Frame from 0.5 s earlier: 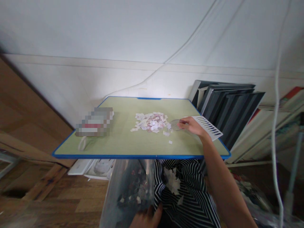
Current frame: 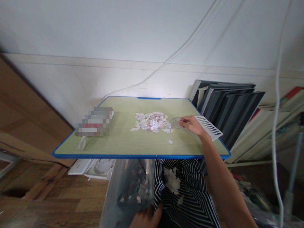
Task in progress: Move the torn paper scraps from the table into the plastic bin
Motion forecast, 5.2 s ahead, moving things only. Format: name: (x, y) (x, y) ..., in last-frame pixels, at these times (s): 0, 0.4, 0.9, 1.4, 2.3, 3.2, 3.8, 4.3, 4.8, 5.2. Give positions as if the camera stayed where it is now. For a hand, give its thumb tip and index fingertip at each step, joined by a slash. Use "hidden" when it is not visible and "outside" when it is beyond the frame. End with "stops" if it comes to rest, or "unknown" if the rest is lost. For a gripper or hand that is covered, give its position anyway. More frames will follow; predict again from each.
clear plastic protractor: (176, 123) (177, 124) (178, 123) (178, 125) (178, 124) (179, 127) (177, 127) (180, 117) (172, 117) (177, 125)
right hand: (178, 122)/(182, 128) (179, 123)/(183, 128) (181, 122)/(185, 127) (182, 123)/(186, 128) (180, 124)/(184, 129) (182, 126)/(186, 130) (180, 126)/(183, 131) (182, 117)/(183, 122) (175, 118)/(176, 122) (178, 123)/(182, 128)

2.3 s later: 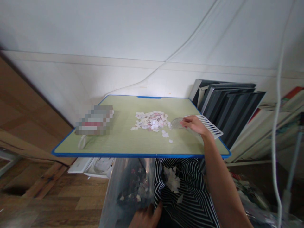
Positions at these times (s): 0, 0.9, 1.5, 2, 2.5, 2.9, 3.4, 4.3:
clear plastic protractor: (178, 124) (179, 127) (177, 126) (180, 116) (173, 116) (177, 124) (176, 129) (177, 124)
right hand: (181, 124)/(185, 129) (182, 125)/(186, 130) (180, 125)/(184, 130) (182, 116)/(183, 122) (175, 117)/(177, 121) (179, 123)/(182, 127) (178, 127)/(182, 131) (178, 123)/(183, 127)

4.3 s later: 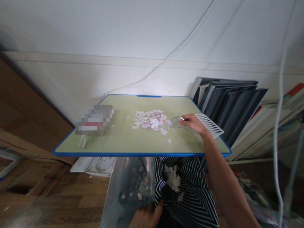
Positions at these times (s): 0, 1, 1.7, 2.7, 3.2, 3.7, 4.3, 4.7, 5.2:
clear plastic protractor: (177, 122) (177, 127) (177, 126) (177, 139) (178, 142) (176, 129) (178, 140) (180, 144) (172, 128)
small square paper scrap: (170, 141) (170, 141) (170, 141) (172, 150) (175, 159) hidden hidden hidden hidden
narrow paper scrap: hidden (170, 135) (170, 135) (170, 135) (170, 135) (170, 137) (175, 152) (177, 156) hidden
right hand: (179, 121)/(183, 126) (180, 125)/(185, 129) (180, 124)/(185, 128) (179, 136)/(186, 136) (181, 138)/(187, 138) (180, 127)/(184, 131) (180, 137)/(187, 138) (182, 139)/(188, 140) (176, 127)/(180, 131)

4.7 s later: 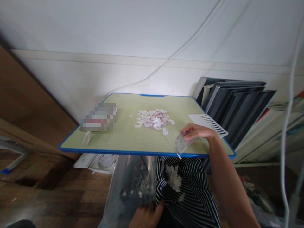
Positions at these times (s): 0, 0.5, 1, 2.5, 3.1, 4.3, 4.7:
clear plastic protractor: (182, 144) (175, 128) (177, 128) (176, 127) (180, 132) (181, 140) (181, 142)
larger white paper scrap: (166, 132) (166, 134) (169, 137) (168, 133) (173, 145) (175, 150) (181, 155)
right hand: (184, 140)/(191, 140) (179, 127)/(182, 131) (180, 126)/(185, 131) (181, 127)/(185, 131) (183, 131)/(184, 133) (184, 137)/(190, 138) (184, 138)/(190, 139)

